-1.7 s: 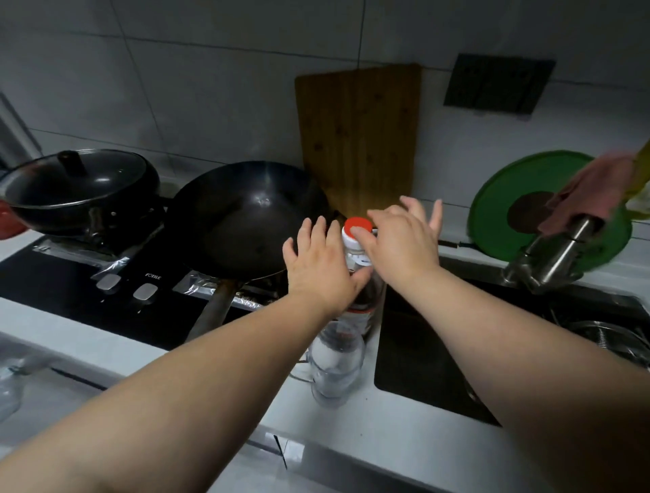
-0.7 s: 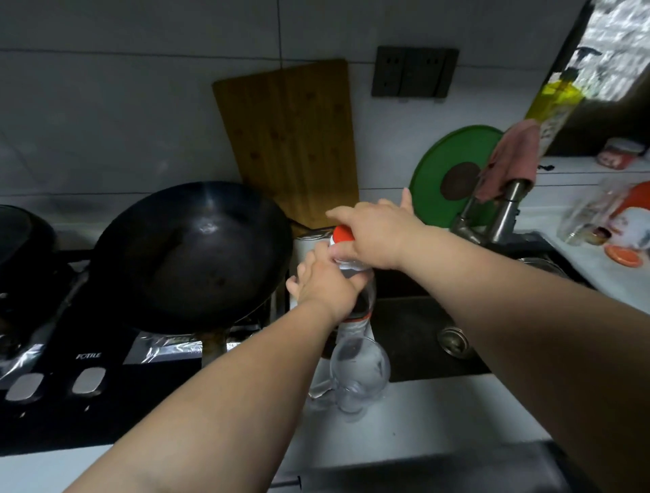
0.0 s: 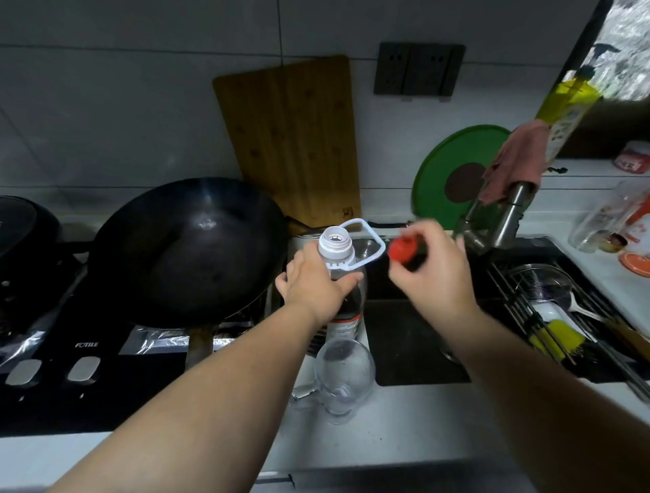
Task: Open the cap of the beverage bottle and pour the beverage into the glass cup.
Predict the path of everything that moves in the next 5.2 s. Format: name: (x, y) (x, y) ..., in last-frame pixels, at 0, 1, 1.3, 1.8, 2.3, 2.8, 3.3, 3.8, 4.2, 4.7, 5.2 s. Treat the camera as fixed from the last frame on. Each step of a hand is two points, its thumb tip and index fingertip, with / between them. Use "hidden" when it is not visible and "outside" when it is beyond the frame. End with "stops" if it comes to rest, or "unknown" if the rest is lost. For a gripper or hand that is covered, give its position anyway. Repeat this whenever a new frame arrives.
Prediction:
large grape beverage bottle: (345, 303) (352, 304) (355, 304) (353, 297) (429, 272) (476, 277) (470, 290) (483, 340) (478, 388) (508, 416) (505, 396)
red bottle cap: (405, 250) (383, 418) stops
left hand: (358, 267)/(323, 241) (377, 270)/(333, 244) (385, 252)/(338, 227) (368, 249)/(344, 242) (440, 229)/(420, 205) (507, 220)/(484, 184) (480, 231)/(389, 236) (481, 296)/(399, 289) (470, 346)/(363, 340) (493, 371)/(380, 368) (477, 352)/(408, 359)
right hand: (394, 263)/(401, 238) (400, 389)/(402, 342) (362, 294)/(381, 240) (343, 313)/(371, 256) (483, 244)/(459, 235) (524, 263)/(460, 264) (504, 294)/(504, 255) (532, 348)/(532, 292) (523, 388)/(546, 331) (570, 436)/(557, 346) (548, 396)/(557, 330)

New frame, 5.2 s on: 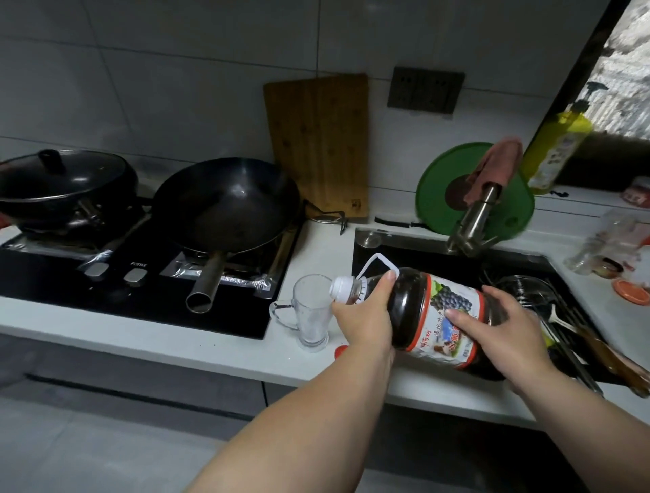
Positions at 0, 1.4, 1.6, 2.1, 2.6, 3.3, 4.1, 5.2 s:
large grape beverage bottle: (421, 316) (416, 310) (417, 311) (417, 307) (419, 308) (416, 301) stops
left hand: (397, 271)/(359, 287) (391, 274)/(369, 290) (397, 272)/(374, 288) (392, 273)/(372, 287) (395, 271)/(366, 288) (391, 262)/(369, 280) (388, 263)/(364, 283) (387, 258)/(361, 283)
right hand: (447, 312)/(480, 285) (440, 303)/(476, 276) (441, 304)/(477, 275) (443, 299)/(477, 272) (443, 300)/(478, 272) (440, 293)/(475, 265) (439, 291)/(477, 263) (440, 286)/(480, 258)

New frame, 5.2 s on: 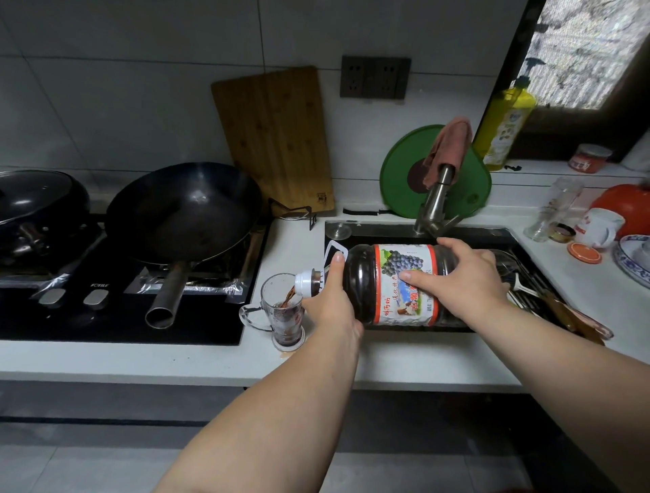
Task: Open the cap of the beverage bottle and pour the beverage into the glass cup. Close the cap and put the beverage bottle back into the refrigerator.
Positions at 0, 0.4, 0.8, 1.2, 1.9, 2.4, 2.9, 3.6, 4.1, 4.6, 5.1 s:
large grape beverage bottle: (377, 285) (377, 285) (377, 285) (378, 284) (379, 284) (381, 285) (392, 291) (421, 311) (407, 311) (397, 310) (399, 309)
left hand: (346, 250)/(327, 276) (347, 248)/(331, 276) (348, 252)/(336, 274) (347, 254)/(335, 276) (350, 247)/(325, 276) (353, 246)/(327, 273) (361, 229)/(341, 243) (443, 270)/(418, 250) (430, 305)/(391, 254) (333, 359)/(349, 317) (329, 350)/(336, 333)
right hand: (399, 271)/(437, 239) (399, 272)/(437, 238) (400, 274)/(437, 238) (401, 272)/(439, 237) (402, 272)/(438, 238) (404, 273)/(440, 239) (417, 292)/(433, 284) (408, 314)/(452, 234) (396, 308)/(421, 255) (387, 316)/(421, 261) (389, 315)/(423, 261)

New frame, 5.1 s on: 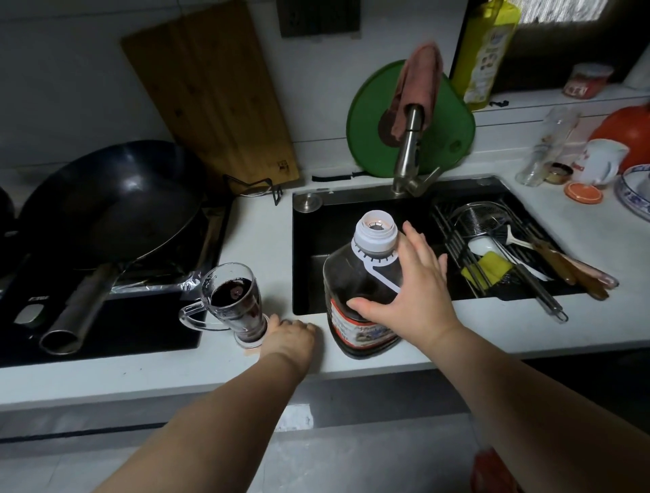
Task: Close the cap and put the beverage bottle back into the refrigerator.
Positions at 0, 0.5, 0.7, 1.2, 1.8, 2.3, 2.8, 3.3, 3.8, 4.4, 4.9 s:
large grape beverage bottle: (362, 291) (363, 294) (362, 295) (360, 294) (355, 300) (358, 301) (361, 303) (362, 303) (365, 304) (373, 293) (380, 295)
red bottle cap: hidden hidden (241, 276) (309, 205) (381, 221) (385, 218) (385, 217) (378, 222) (372, 222) (375, 223) (380, 237)
left hand: (296, 341)/(305, 320) (281, 310)/(290, 290) (241, 287)/(232, 253) (319, 210)/(308, 165) (386, 232)/(388, 209) (395, 222)/(366, 221) (409, 221)/(379, 209) (398, 228)/(370, 220) (398, 229)/(374, 202) (420, 259)/(376, 205) (419, 260)/(400, 243)
right hand: (350, 300)/(387, 229) (350, 303)/(389, 231) (351, 301)/(393, 230) (348, 298)/(394, 228) (348, 297)/(394, 226) (337, 247)/(383, 213) (344, 250)/(378, 219) (345, 253)/(383, 213) (347, 255)/(385, 211) (356, 289)/(406, 223) (357, 306)/(410, 227)

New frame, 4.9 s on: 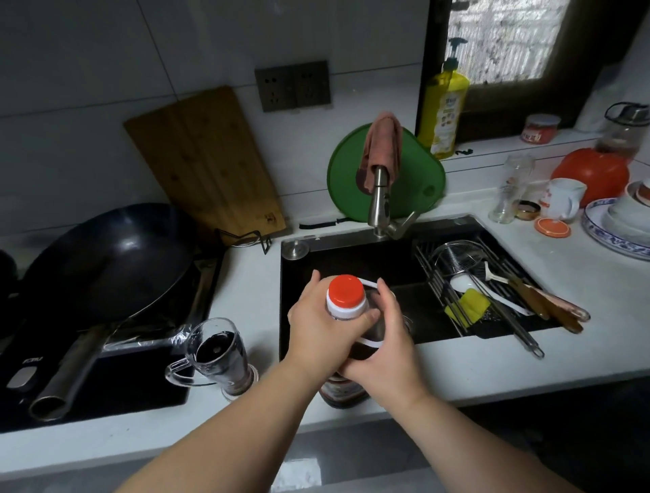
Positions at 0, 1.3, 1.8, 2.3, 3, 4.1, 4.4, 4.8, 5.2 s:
large grape beverage bottle: (347, 346) hidden hidden outside hidden hidden hidden hidden hidden

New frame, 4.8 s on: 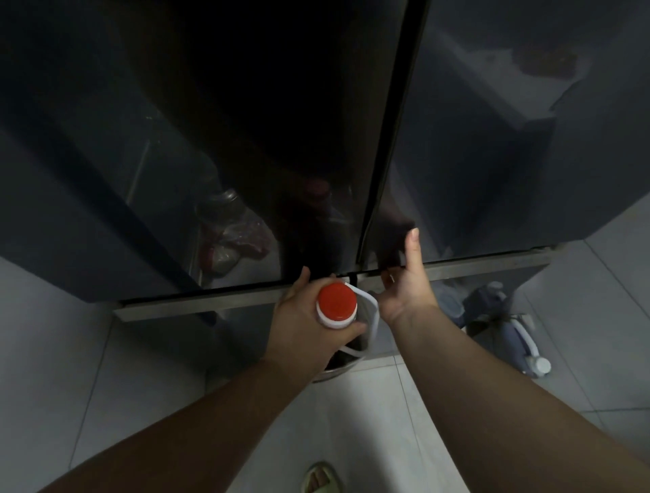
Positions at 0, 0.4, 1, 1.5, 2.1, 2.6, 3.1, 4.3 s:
large grape beverage bottle: (340, 344) (365, 371) outside outside hidden hidden hidden outside
red bottle cap: (336, 301) (362, 337) outside outside hidden hidden hidden hidden
dark upper right refrigerator door: (498, 132) (520, 139) outside hidden hidden hidden hidden hidden
left hand: (366, 327)/(343, 280) (387, 357)/(364, 306) outside/(587, 489) outside unknown
right hand: (407, 225)/(392, 243) (417, 265)/(400, 274) outside outside unknown

